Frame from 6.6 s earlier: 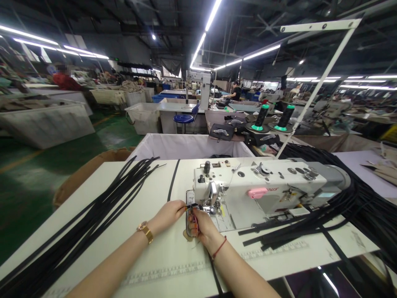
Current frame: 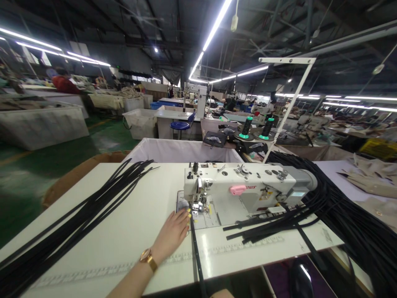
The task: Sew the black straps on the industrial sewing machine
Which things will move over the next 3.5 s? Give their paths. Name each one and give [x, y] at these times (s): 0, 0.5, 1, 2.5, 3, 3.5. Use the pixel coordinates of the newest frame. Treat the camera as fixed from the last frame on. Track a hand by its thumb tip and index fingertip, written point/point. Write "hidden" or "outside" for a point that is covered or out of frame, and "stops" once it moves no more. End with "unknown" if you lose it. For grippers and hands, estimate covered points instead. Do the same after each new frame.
black strap: [197, 252] [193, 240] [191, 226] hidden hidden hidden
small thread snips: hidden [209, 266] [211, 249] [209, 250] [208, 250] [208, 254]
left hand: [188, 226]/[192, 217] [187, 226]/[192, 217] [187, 226]/[192, 216] [191, 199]/[194, 197] unknown

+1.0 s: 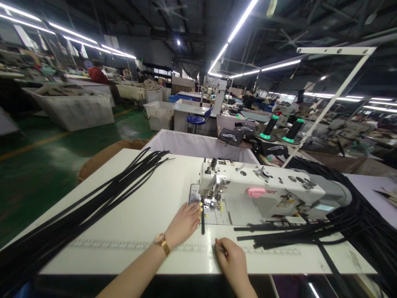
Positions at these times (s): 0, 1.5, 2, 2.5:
left hand: [199, 219]/[204, 211] [204, 194]/[207, 193] unknown

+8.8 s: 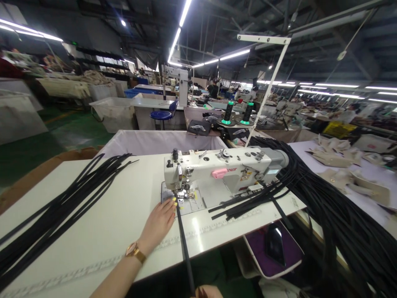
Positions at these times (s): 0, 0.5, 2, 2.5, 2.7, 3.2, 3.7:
black strap: hidden hidden hidden hidden hidden [262, 225] [263, 217]
left hand: [174, 213]/[179, 205] [175, 214]/[178, 205] [173, 212]/[178, 204] [173, 211]/[178, 202] [173, 211]/[178, 202] [167, 208]/[173, 200] [173, 212]/[178, 205]

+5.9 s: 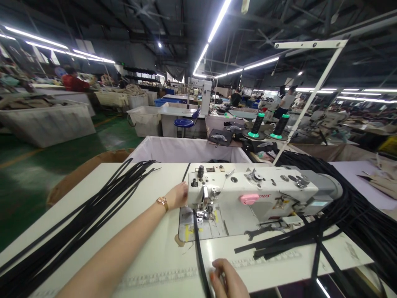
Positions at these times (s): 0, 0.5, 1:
small thread snips: hidden [190, 231] [187, 222]

